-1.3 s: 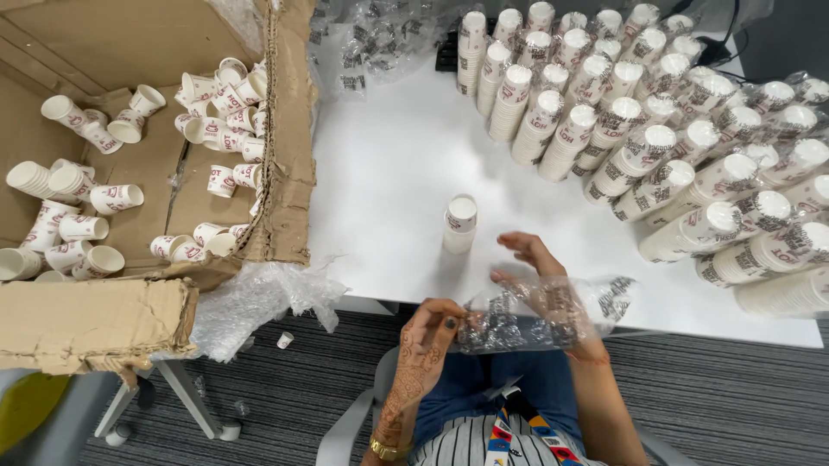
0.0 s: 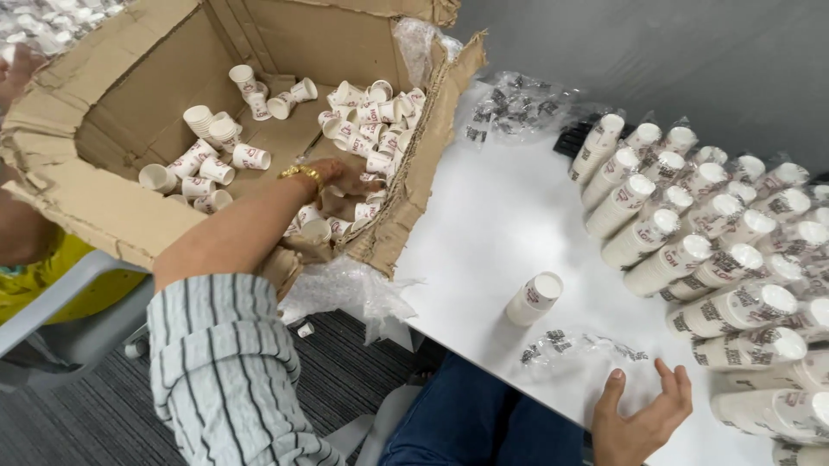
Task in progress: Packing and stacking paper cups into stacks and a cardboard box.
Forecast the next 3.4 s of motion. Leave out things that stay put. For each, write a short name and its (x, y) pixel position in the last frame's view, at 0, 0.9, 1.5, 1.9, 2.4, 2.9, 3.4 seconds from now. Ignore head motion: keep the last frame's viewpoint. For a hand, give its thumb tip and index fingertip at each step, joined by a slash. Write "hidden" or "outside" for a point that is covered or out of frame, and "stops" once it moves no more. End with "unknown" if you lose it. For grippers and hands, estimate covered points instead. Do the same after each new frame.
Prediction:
clear plastic sleeve: (580, 353) (580, 353) (580, 353) (580, 353) (622, 359) outside outside
white paper cup with red print: hidden (496, 311) (500, 296) (561, 284) (552, 285) stops
white paper cup with red print: hidden (528, 354) (585, 299) hidden hidden hidden hidden
left hand: (380, 190)/(372, 169) (533, 399)/(535, 325) (522, 319)/(506, 274) (566, 302)/(568, 260) (540, 354)/(518, 317) (529, 360)/(568, 374) (557, 394)/(557, 384)
right hand: (618, 374)/(662, 369) (519, 384)/(566, 358) (558, 312)/(605, 297) (541, 327)/(621, 291) (635, 393)/(650, 381) (595, 400)/(581, 395) (585, 355)/(601, 342)

